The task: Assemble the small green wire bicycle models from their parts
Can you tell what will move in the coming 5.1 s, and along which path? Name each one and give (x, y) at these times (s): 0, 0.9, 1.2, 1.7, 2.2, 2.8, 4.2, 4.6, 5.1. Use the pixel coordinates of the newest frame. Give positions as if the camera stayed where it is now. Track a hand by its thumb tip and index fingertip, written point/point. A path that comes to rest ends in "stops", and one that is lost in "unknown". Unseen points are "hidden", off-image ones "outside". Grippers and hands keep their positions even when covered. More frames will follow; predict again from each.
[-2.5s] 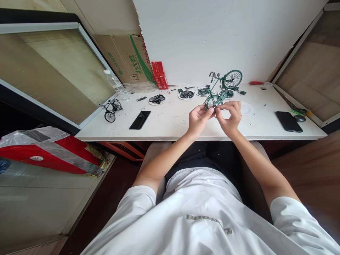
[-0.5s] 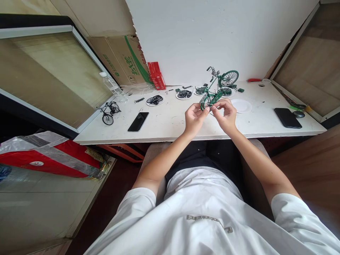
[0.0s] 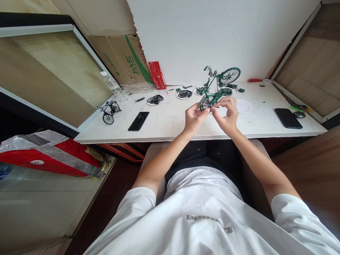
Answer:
green model bicycle: (216, 89) (214, 89) (214, 90) (210, 87) (209, 87) (203, 92) (200, 100) stops
left hand: (212, 108)/(209, 104) (212, 109)/(207, 104) (211, 109)/(206, 104) (209, 107)/(205, 103) (208, 106)/(204, 102) (204, 105)/(199, 103) (202, 112)/(199, 110) stops
right hand: (211, 107)/(214, 108) (211, 108)/(212, 107) (210, 109)/(212, 108) (213, 107)/(211, 106) (214, 106)/(211, 105) (214, 107)/(212, 108) (208, 114)/(206, 114) stops

